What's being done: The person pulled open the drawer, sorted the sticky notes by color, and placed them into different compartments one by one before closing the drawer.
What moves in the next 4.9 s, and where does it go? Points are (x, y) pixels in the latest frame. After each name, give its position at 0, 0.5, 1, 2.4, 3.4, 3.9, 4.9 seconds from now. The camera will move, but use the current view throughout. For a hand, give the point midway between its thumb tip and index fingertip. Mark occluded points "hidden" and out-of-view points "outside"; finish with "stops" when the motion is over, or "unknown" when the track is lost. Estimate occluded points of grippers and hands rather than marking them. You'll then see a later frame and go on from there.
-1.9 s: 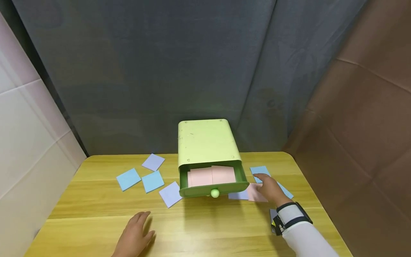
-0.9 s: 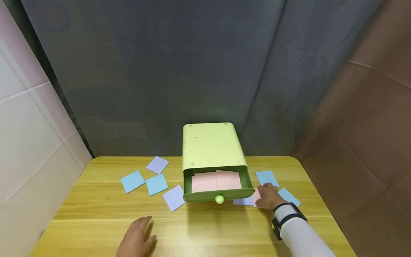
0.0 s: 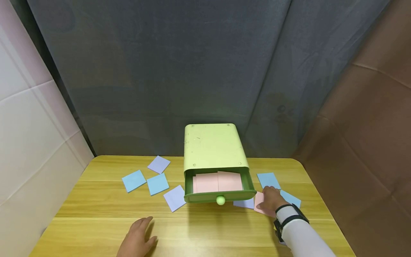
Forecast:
pink sticky note pad: (260, 203) (261, 203) (264, 206) (268, 205) (266, 169) (230, 177) (220, 180)
right hand: (265, 202) (266, 201) (268, 200) (275, 197) (276, 165) (237, 171) (224, 175)

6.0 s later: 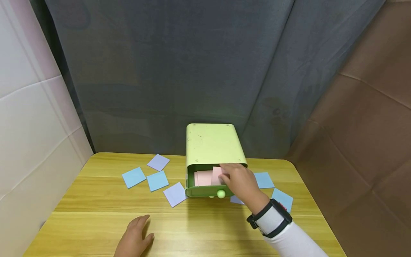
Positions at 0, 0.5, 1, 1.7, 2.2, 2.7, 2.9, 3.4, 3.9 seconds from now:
left hand: (156, 226) (156, 224) (156, 225) (156, 223) (156, 209) (160, 190) (160, 183) (165, 168) (171, 151)
right hand: (224, 172) (225, 169) (225, 172) (229, 170) (243, 168) (263, 168) (266, 172) (267, 186) (254, 197)

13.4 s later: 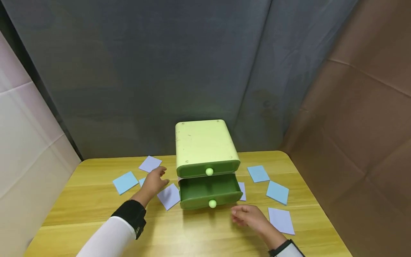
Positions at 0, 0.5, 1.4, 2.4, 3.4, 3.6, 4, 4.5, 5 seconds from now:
purple sticky note pad: (169, 196) (172, 196) (171, 195) (171, 198) (170, 200) (167, 200) (161, 199) (163, 193) (177, 189)
left hand: (171, 175) (176, 194) (172, 198) (172, 203) (168, 196) (165, 197) (160, 195) (161, 191) (177, 189)
right hand: (236, 212) (245, 210) (248, 216) (241, 222) stops

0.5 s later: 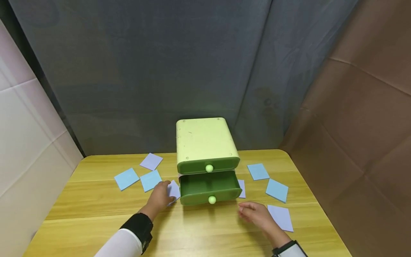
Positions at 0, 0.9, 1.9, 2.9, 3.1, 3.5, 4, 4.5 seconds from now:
purple sticky note pad: (172, 192) (172, 192) (171, 194) (170, 196) (168, 196) (162, 195) (163, 189) (178, 184)
left hand: (176, 191) (173, 194) (172, 199) (169, 193) (166, 193) (160, 191) (162, 187) (177, 184)
right hand: (244, 207) (247, 213) (240, 219) stops

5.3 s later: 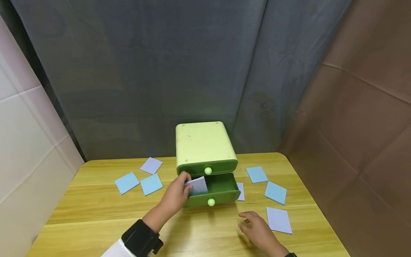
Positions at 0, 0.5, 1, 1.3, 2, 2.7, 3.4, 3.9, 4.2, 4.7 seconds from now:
left hand: (195, 185) (198, 186) (200, 189) (200, 188) (199, 188) (195, 190) (179, 188) (163, 182) (156, 176) (151, 170)

